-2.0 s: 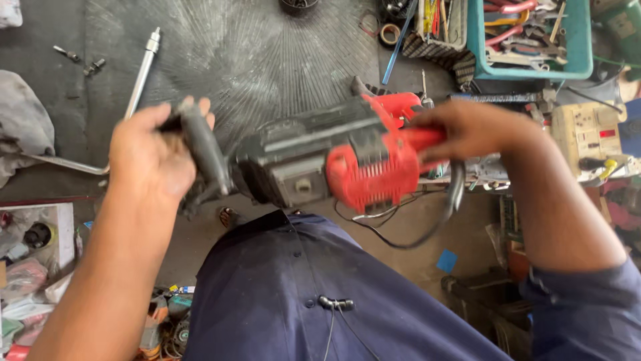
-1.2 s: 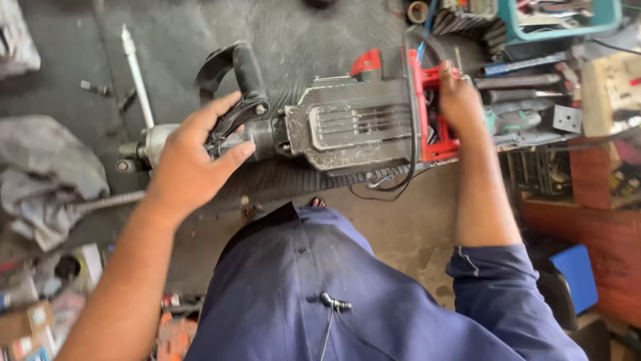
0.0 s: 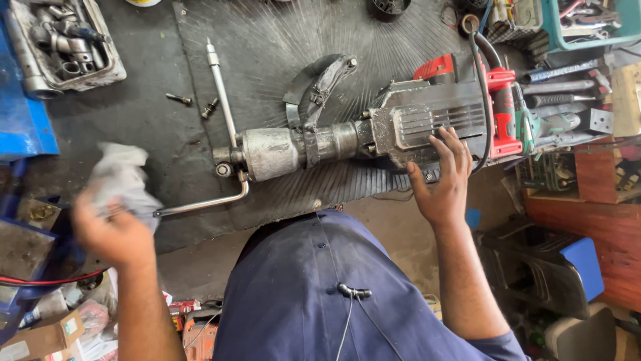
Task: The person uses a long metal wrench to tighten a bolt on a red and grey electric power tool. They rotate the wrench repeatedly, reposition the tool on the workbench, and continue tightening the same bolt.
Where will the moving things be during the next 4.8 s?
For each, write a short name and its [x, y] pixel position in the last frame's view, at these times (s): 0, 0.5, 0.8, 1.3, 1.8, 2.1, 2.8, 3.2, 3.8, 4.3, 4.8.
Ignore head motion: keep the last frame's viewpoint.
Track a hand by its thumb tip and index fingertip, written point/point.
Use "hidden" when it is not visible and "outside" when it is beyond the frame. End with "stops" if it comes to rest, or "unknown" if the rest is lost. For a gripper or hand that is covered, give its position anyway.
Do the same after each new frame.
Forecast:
grey cloth rag: [122, 186] [161, 187] [392, 108] [378, 101] [392, 115] [396, 105] [258, 224] [124, 218] hidden hidden [130, 213]
left hand: [115, 198]/[99, 190] [179, 203]/[125, 200] [429, 151]/[428, 103] [395, 148]/[391, 115] [471, 131]/[467, 96] [453, 127]/[454, 95] [252, 222]/[230, 231] [129, 220]/[110, 225] [168, 142]/[169, 140] [224, 114]/[220, 113] [233, 121]/[210, 114]
right hand: [410, 165]/[432, 138] [437, 158]/[460, 134] [463, 150]/[476, 128] [500, 130]/[498, 112] [499, 131]/[498, 113] [504, 129]/[502, 113] [492, 132]/[498, 113] [477, 137]/[495, 111] [552, 199]/[530, 209] [494, 208]/[469, 182] [485, 150]/[457, 118]

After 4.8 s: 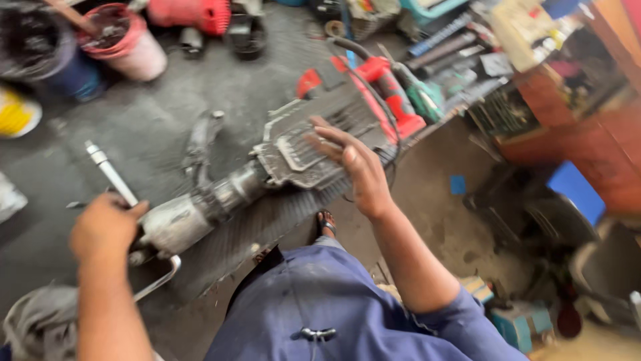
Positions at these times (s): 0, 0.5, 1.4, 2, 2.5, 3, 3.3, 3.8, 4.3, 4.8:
long L-shaped metal socket wrench: [126, 193] [117, 215] [130, 214] [128, 219] [131, 227] [100, 244] [255, 214] [301, 266] [240, 290] [203, 256]
left hand: [146, 202]/[124, 203] [124, 210]/[104, 211] [93, 248]/[93, 245] [189, 254]/[171, 266] [174, 260]/[156, 271] [137, 283]/[133, 294] [249, 278]/[233, 268] [284, 279]/[268, 288] [230, 332]/[213, 335] [178, 293]/[163, 292]
right hand: [348, 151]/[321, 129] [482, 159]/[436, 92] [394, 163]/[402, 130] [187, 254]/[98, 231] [197, 248]/[127, 215] [248, 274]/[228, 247] [315, 166]/[267, 163] [347, 251]/[354, 243] [257, 210]/[255, 243] [242, 199]/[230, 220]

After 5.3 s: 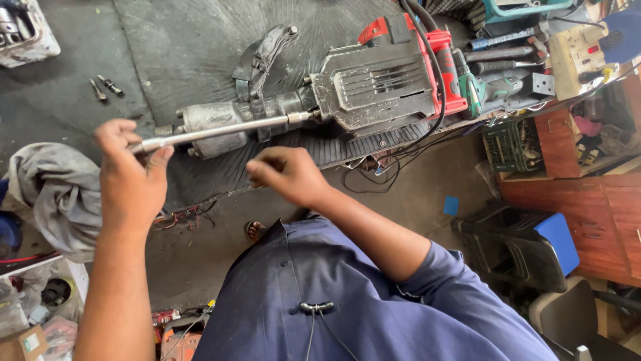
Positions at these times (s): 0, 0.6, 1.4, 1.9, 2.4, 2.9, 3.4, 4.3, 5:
red and grey demolition hammer: [329, 96] [329, 96] [338, 104] [338, 101] [337, 93] [335, 77] [335, 76] [338, 104] [345, 114]
long L-shaped metal socket wrench: [210, 132] [198, 151] [207, 191] [213, 208] [215, 224] [217, 237] [208, 248] [200, 183] [276, 184]
left hand: [171, 147]/[129, 130] [155, 158]/[150, 162] [168, 213]/[183, 216] [178, 235]/[202, 231] [191, 245]/[213, 237] [189, 240]/[193, 240] [192, 239]/[193, 238] [142, 199]/[128, 186] [136, 192]/[143, 163]
right hand: [250, 163]/[249, 167] [206, 157]/[175, 119] [228, 188]/[203, 163] [234, 185]/[209, 163] [234, 183]/[208, 163] [220, 173]/[209, 160] [219, 176]/[214, 166] [228, 198]/[200, 170] [215, 222]/[215, 218]

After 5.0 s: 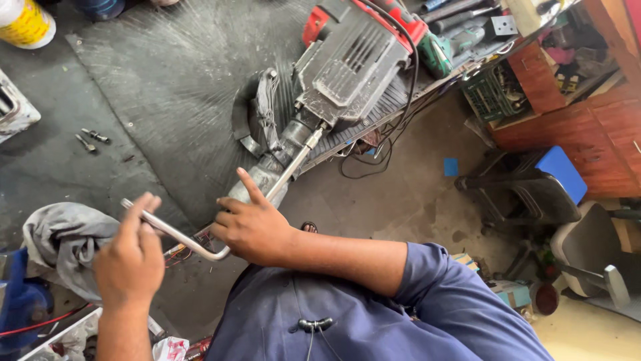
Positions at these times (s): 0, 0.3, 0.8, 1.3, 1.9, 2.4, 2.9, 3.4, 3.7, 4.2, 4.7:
long L-shaped metal socket wrench: [275, 186] [295, 185] [280, 201] [288, 192] [285, 180] [299, 193] [282, 183] [291, 189] stops
left hand: [148, 226]/[148, 197] [216, 258]/[205, 238] [281, 261]/[282, 252] [321, 291]/[326, 281] [262, 254]/[262, 241] [263, 317]/[258, 289] [304, 264]/[296, 261] [223, 279]/[200, 245] [295, 284]/[295, 278] [238, 277]/[223, 240] [281, 309]/[287, 278]
right hand: [229, 235]/[228, 231] [259, 255]/[247, 247] [313, 242]/[309, 237] [289, 266]/[267, 260] [275, 259]/[260, 257] [275, 260]/[262, 255] [275, 258]/[259, 255] [272, 261]/[263, 257] [270, 257]/[263, 255] [271, 261]/[267, 255] [270, 264]/[259, 258]

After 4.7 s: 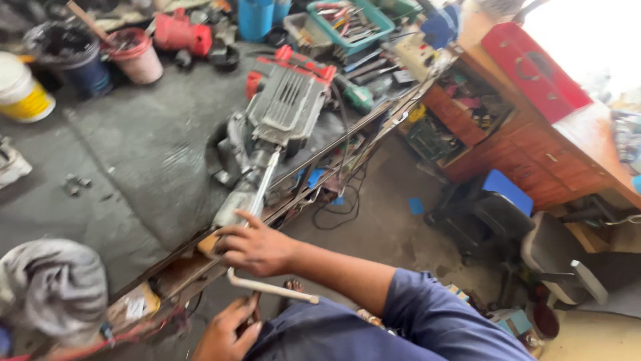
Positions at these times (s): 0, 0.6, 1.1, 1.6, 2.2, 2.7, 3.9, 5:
left hand: [254, 324]/[258, 292] [202, 263]/[191, 244] [239, 273]/[237, 259] [276, 310]/[278, 303] [277, 326]/[281, 309] [213, 295]/[195, 263] [204, 305]/[194, 261] [268, 328]/[271, 293]

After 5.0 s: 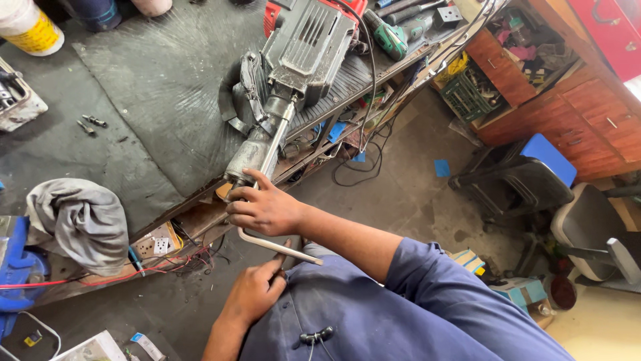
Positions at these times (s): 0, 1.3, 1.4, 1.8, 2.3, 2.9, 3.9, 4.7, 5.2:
long L-shaped metal socket wrench: [267, 164] [266, 162] [269, 164] [265, 162] [265, 165] [278, 199] [276, 268] [359, 234] [384, 238]
left hand: [279, 276]/[284, 243] [268, 268]/[274, 251] [274, 278]/[278, 271] [237, 243]/[232, 222] [218, 243]/[216, 218] [241, 245]/[260, 247] [261, 274]/[265, 275] [328, 241]/[328, 240] [315, 238]/[312, 235]
right hand: [241, 223]/[232, 218] [239, 223]/[230, 218] [241, 225]/[229, 219] [239, 224]/[231, 218] [241, 224]/[233, 220] [262, 251]/[249, 244] [300, 263]/[304, 249] [351, 237]/[348, 241] [378, 243]/[374, 244]

